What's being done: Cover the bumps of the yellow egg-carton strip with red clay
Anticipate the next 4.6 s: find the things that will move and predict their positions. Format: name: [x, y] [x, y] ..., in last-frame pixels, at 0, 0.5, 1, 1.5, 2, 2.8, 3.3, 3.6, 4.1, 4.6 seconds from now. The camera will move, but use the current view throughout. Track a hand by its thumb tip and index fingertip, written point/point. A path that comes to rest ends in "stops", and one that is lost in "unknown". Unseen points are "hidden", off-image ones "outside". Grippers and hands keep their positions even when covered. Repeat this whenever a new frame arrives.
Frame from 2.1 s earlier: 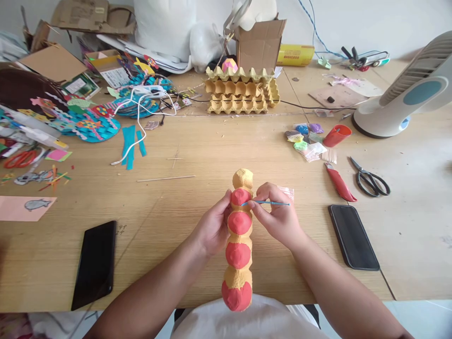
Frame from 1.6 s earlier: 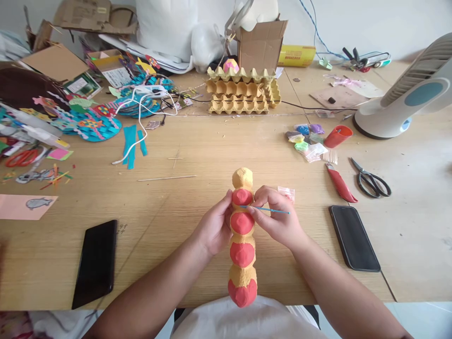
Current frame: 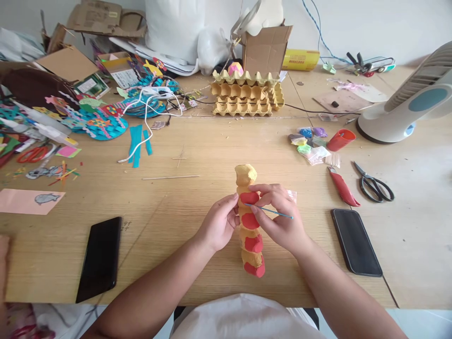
yellow egg-carton strip with red bumps: [249, 222] [251, 222] [252, 222] [253, 223] [254, 222] [247, 222] [247, 222] [247, 224] [246, 225] [256, 228]
thin blue sculpting tool: [270, 211] [272, 212] [274, 211] [276, 212] [292, 194] [277, 205] [279, 206] [277, 207] [277, 205] [276, 202]
left hand: [240, 192]/[247, 199] [246, 196]/[249, 202] [247, 198]/[250, 204] [248, 199]/[253, 207] [243, 196]/[249, 202] [241, 195]/[249, 204] [239, 195]/[248, 202] [241, 197]/[246, 200] [243, 196]/[246, 199] [246, 198]/[248, 196]
right hand: [254, 205]/[258, 213] [256, 205]/[260, 211] [257, 203]/[262, 210] [259, 202]/[265, 210] [278, 184]/[275, 188] [257, 195]/[256, 205] [256, 196]/[256, 207] [254, 197]/[256, 208] [258, 192]/[253, 200] [257, 192]/[256, 202]

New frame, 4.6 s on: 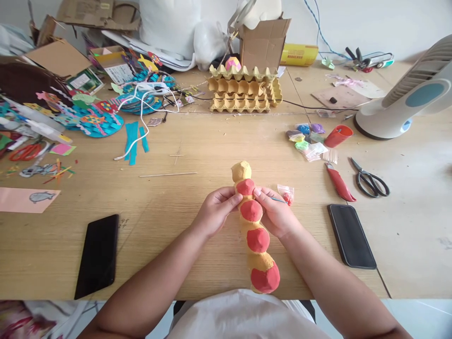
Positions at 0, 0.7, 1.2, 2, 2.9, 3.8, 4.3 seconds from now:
yellow egg-carton strip with red bumps: [254, 224] [247, 226] [248, 228] [245, 227] [244, 218] stops
left hand: [243, 194]/[246, 192] [243, 197]/[239, 200] [239, 198]/[239, 201] [242, 199]/[239, 200] [237, 194]/[244, 200] [238, 194]/[244, 205] [236, 187]/[246, 196]
right hand: [254, 188]/[253, 198] [249, 192]/[249, 200] [250, 194]/[250, 202] [246, 196]/[248, 203] [256, 193]/[256, 202] [254, 191]/[254, 202] [252, 188]/[250, 200]

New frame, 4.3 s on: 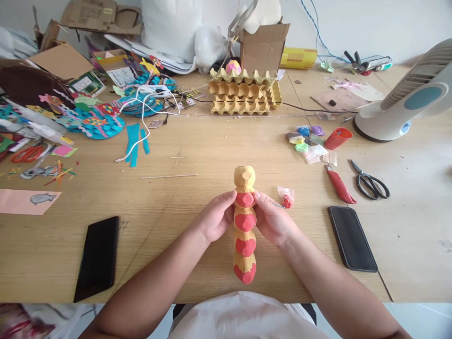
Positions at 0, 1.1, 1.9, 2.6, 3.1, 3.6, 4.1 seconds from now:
thin blue sculpting tool: hidden [267, 204] [269, 195] [272, 200] [268, 201] [263, 202] [261, 203]
small clear bag of red clay: [287, 197] [287, 197] [287, 197] [279, 192] [275, 190] [245, 196] [245, 199]
left hand: [236, 189]/[247, 198] [248, 205]/[242, 202] [236, 185]/[243, 192] [230, 197]/[236, 186] [234, 193]/[238, 187] [240, 195]/[242, 191] [244, 198]/[241, 190]
right hand: [253, 191]/[250, 202] [249, 203]/[247, 205] [250, 192]/[247, 193] [265, 189]/[263, 192] [277, 192]/[276, 194] [253, 199]/[254, 206] [244, 204]/[251, 207]

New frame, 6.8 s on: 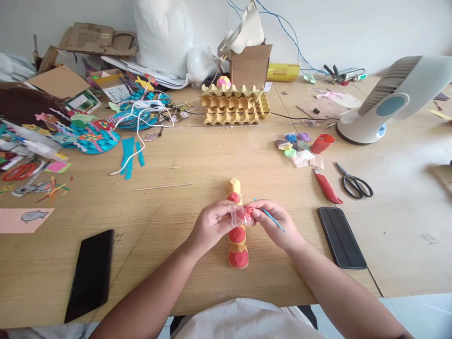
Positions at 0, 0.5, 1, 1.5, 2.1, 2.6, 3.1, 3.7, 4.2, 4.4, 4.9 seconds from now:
thin blue sculpting tool: [270, 218] [273, 225] [272, 220] [272, 225] [269, 223] [267, 224] [267, 227] [268, 226] [274, 223] [272, 224] [270, 229]
right hand: [253, 211]/[248, 212] [249, 217]/[254, 223] [253, 212]/[247, 214] [248, 222]/[254, 226] [248, 218]/[244, 215] [249, 217]/[245, 218] [249, 217]/[246, 219] [250, 217]/[247, 218] [253, 214]/[255, 218] [251, 218]/[255, 222] [251, 221]/[251, 223]

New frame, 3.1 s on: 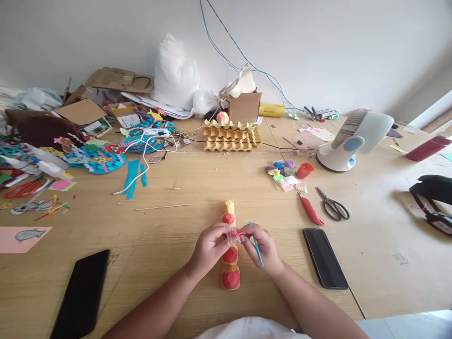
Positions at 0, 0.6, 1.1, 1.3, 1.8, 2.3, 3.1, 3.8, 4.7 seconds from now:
thin blue sculpting tool: [256, 246] [257, 244] [262, 242] [260, 243] [259, 247] [255, 248] [253, 248] [254, 249] [253, 236]
right hand: [240, 237]/[237, 238] [241, 236]/[238, 237] [244, 233]/[245, 237] [242, 237]/[245, 241] [242, 240]/[242, 242] [239, 245]/[233, 235] [238, 240]/[236, 239] [239, 241]/[235, 239] [238, 235]/[236, 229]

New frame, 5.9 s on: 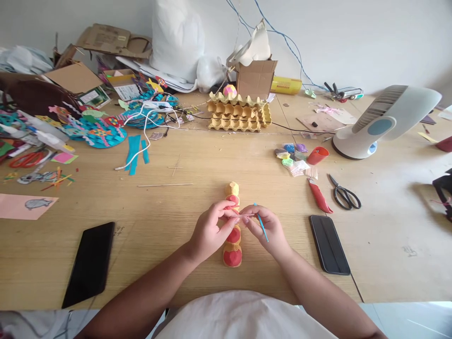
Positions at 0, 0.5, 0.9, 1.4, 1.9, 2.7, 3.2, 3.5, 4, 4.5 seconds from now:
thin blue sculpting tool: [261, 223] [268, 224] [268, 223] [264, 227] [265, 230] [287, 202] [279, 210] [263, 229] [262, 231] [273, 221]
small clear bag of red clay: [239, 217] [243, 218] [243, 218] [242, 222] [240, 222] [273, 195] [280, 192] [286, 190] stops
small piece of red clay: [230, 206] [226, 204] [219, 196] [225, 201] [220, 200] [225, 200] [237, 203] [241, 213] [242, 213] [250, 209]
left hand: [236, 217]/[233, 206] [234, 215]/[230, 202] [234, 215]/[223, 193] [236, 218]/[230, 197] [234, 217]/[224, 197] [229, 209]/[227, 195] [212, 197]/[240, 205] [222, 203]/[247, 215] [218, 200]/[250, 215] [239, 218]/[238, 200]
right hand: [242, 218]/[242, 219] [246, 216]/[247, 224] [248, 215]/[248, 220] [242, 220]/[242, 225] [244, 219]/[243, 222] [277, 191]/[274, 196] [265, 200]/[264, 188] [249, 216]/[241, 213] [248, 216]/[241, 212] [252, 207]/[248, 209]

